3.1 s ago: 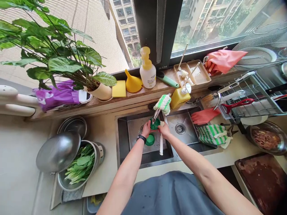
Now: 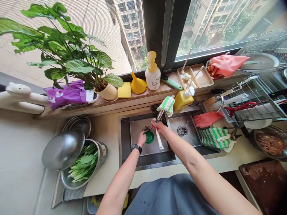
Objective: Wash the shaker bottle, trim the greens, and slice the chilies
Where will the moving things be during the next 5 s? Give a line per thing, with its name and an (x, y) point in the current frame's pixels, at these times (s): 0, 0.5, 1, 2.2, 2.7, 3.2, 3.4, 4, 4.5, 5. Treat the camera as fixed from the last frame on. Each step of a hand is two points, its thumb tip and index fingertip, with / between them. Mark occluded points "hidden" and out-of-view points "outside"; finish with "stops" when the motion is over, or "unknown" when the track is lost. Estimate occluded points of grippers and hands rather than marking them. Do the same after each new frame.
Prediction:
green shaker lid with black flip cap: (149, 137) (150, 125) (156, 124) (153, 129) (152, 130) (153, 130) (151, 128) stops
white long-handled sponge brush: (158, 135) (167, 142) (170, 145) (163, 145) (170, 142) (166, 141) (166, 143) (166, 143) (158, 150) (167, 143)
left hand: (146, 134)/(148, 132) (148, 122)/(147, 121) (154, 122)/(154, 121) (151, 124)/(151, 124) (151, 128)/(150, 124) (150, 133)/(153, 125) (151, 131)/(152, 123) (150, 131)/(151, 123) (150, 134)/(146, 124) (150, 133)/(149, 124)
right hand: (150, 120)/(152, 122) (156, 128)/(158, 125) (161, 130)/(162, 127) (157, 129)/(158, 129) (156, 124)/(154, 125) (156, 131)/(155, 127) (155, 127)/(154, 126) (154, 127)/(154, 127) (151, 132)/(150, 134) (155, 129)/(154, 127)

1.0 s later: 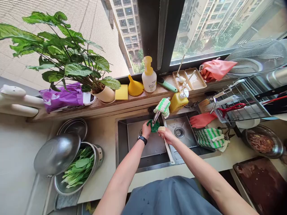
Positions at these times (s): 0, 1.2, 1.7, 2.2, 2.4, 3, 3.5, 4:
green shaker lid with black flip cap: (153, 125) (150, 131) (149, 132) (150, 131) (149, 130) stops
white long-handled sponge brush: (167, 146) (161, 147) (167, 143) (163, 142) (163, 144) (164, 144) (156, 152) (164, 145)
left hand: (151, 123)/(151, 123) (148, 125)/(149, 126) (148, 130)/(147, 126) (148, 134)/(150, 127) (148, 132)/(149, 125) (147, 133)/(148, 124) (147, 135)/(143, 126) (148, 134)/(146, 126)
right hand: (158, 131)/(159, 129) (154, 130)/(155, 130) (153, 126)/(151, 127) (153, 132)/(152, 129) (152, 129)/(152, 128) (151, 129)/(151, 129) (148, 133)/(148, 135) (152, 130)/(152, 129)

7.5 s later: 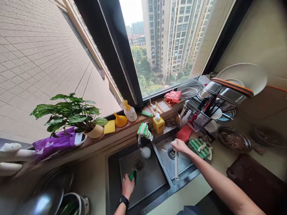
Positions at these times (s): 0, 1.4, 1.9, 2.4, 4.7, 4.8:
green shaker lid with black flip cap: (133, 176) (132, 187) (134, 180) (137, 163) (138, 161) (139, 161)
white long-handled sponge brush: (176, 160) hidden (163, 103) stops
left hand: (132, 176)/(130, 176) (129, 185)/(128, 185) (131, 178)/(130, 178) (135, 164)/(134, 162) (133, 157)/(137, 153) (135, 155)/(138, 153)

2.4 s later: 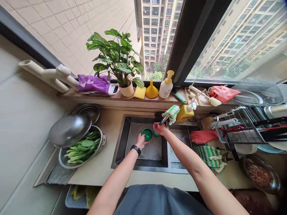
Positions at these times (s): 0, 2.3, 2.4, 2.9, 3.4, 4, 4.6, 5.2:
green shaker lid with black flip cap: (147, 134) (150, 134) (151, 134) (152, 130) (154, 129) (145, 132) (145, 130) (151, 139)
left hand: (146, 134)/(145, 133) (148, 129)/(151, 127) (150, 128)/(152, 128) (152, 126)/(152, 128) (153, 126)/(153, 126) (143, 132)/(143, 130) (143, 131)/(142, 128) (150, 136)/(151, 134)
right hand: (154, 123)/(155, 123) (153, 126)/(153, 128) (151, 129)/(152, 129) (154, 129)/(156, 128) (157, 133)/(157, 134) (154, 144)/(154, 137) (157, 142)/(156, 136) (155, 138)/(155, 134)

